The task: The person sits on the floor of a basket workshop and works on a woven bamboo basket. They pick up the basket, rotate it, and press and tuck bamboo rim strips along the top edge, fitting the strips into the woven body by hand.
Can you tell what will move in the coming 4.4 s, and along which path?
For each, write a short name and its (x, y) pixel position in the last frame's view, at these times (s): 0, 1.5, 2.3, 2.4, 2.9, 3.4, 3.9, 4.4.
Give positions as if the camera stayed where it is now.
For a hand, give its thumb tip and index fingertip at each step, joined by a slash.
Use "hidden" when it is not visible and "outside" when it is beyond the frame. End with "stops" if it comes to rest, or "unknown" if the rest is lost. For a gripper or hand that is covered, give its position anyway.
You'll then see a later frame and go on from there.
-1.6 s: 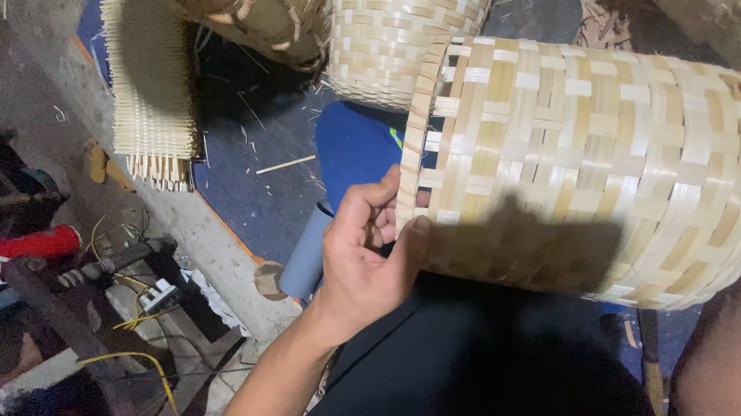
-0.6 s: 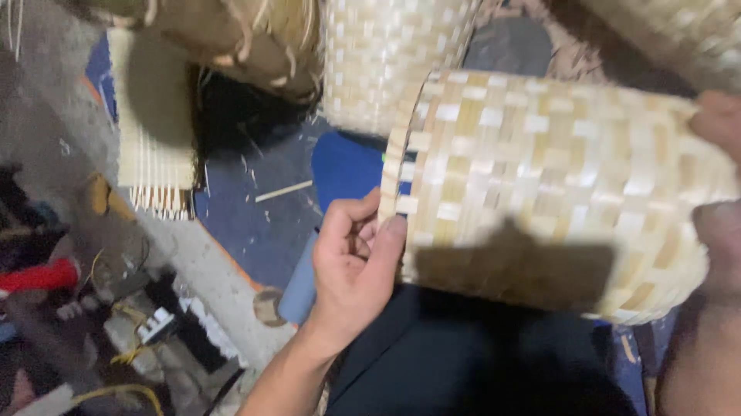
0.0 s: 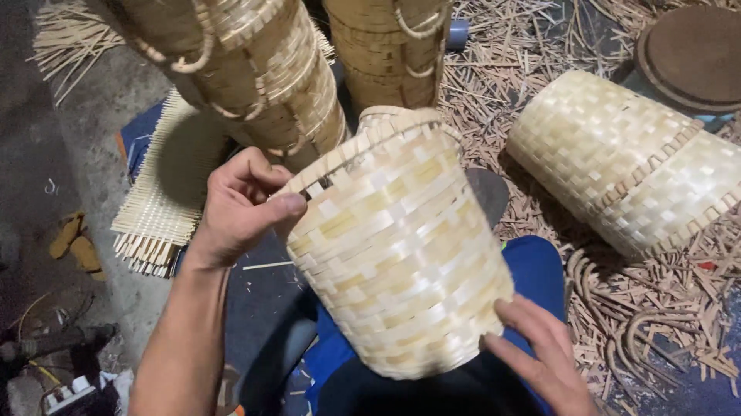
woven bamboo basket: (399, 248) (398, 283) (421, 279) (420, 278) (420, 284) (426, 283) (417, 280) (425, 270)
left hand: (295, 203)/(272, 189) (340, 215)/(348, 175) (388, 220)/(391, 166) (390, 231)/(391, 174) (406, 209)/(413, 185) (412, 212)/(416, 191) (394, 222)/(409, 189) (412, 203)/(408, 183)
right hand: (497, 394)/(490, 333) (447, 205)/(440, 185) (506, 196)/(496, 179) (505, 197)/(497, 183) (495, 191)/(488, 179) (496, 179)/(492, 187) (478, 196)/(479, 197) (461, 182)/(462, 177)

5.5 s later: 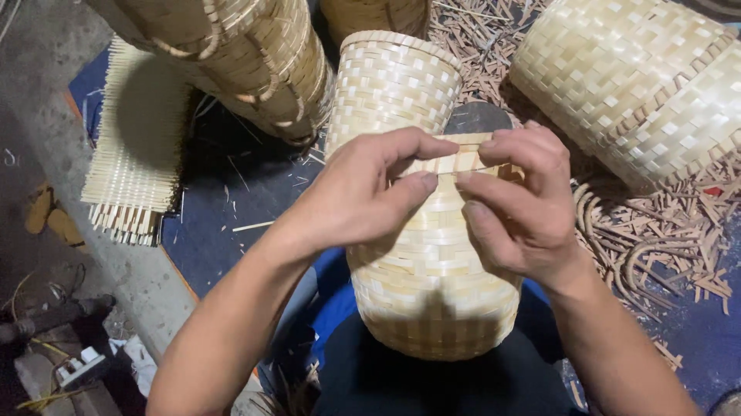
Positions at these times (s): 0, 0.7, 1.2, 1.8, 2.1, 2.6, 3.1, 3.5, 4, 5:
left hand: (428, 186)/(451, 158) (394, 189)/(411, 142) (393, 167)/(426, 137) (426, 143)/(436, 130) (433, 147)/(444, 146) (432, 159)/(442, 153) (412, 184)/(443, 151) (415, 195)/(441, 159) (405, 197)/(417, 171) (403, 207)/(416, 182)
right hand: (469, 205)/(464, 180) (515, 168)/(512, 146) (522, 149)/(516, 139) (515, 150)/(509, 137) (512, 149)/(509, 137) (518, 151)/(513, 134) (512, 152)/(508, 140) (510, 160)/(506, 144) (501, 171)/(498, 153) (455, 207)/(478, 169)

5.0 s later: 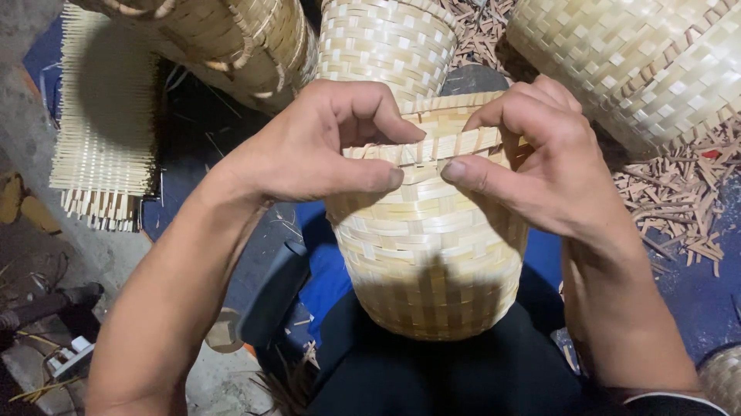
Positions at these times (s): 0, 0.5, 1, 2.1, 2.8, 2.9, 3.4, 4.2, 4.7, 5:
woven bamboo basket: (430, 223) (428, 221) (420, 217) (427, 221) (428, 216) (430, 217) (435, 217) (462, 213) (464, 215) (457, 207)
left hand: (393, 179)/(407, 150) (395, 178)/(411, 148) (388, 170)/(402, 137) (406, 171)/(403, 144) (421, 146)/(411, 137) (427, 147)/(415, 131) (423, 157)/(439, 142) (428, 142)/(441, 104) (445, 146)/(417, 102) (417, 139)/(432, 100)
right hand: (450, 177)/(475, 134) (463, 167)/(468, 137) (450, 178)/(461, 150) (449, 159)/(465, 125) (454, 155)/(468, 121) (454, 156)/(467, 121) (454, 173)/(460, 124) (523, 122)/(530, 67) (501, 135)/(517, 72) (569, 92)/(576, 46)

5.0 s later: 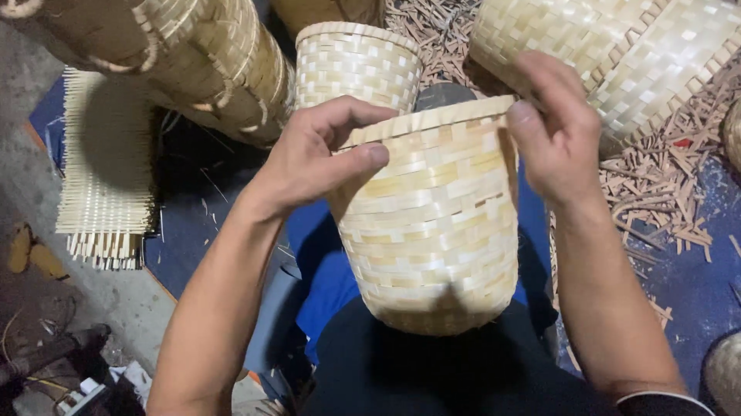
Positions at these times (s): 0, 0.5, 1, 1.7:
woven bamboo basket: (428, 217) (420, 202) (467, 198) (430, 230)
left hand: (382, 160)/(394, 124) (306, 154)/(305, 126) (339, 167)/(340, 137) (397, 149)/(400, 107)
right hand: (514, 106)/(520, 66) (532, 201)/(478, 203) (595, 216)/(548, 180) (564, 190)/(560, 172)

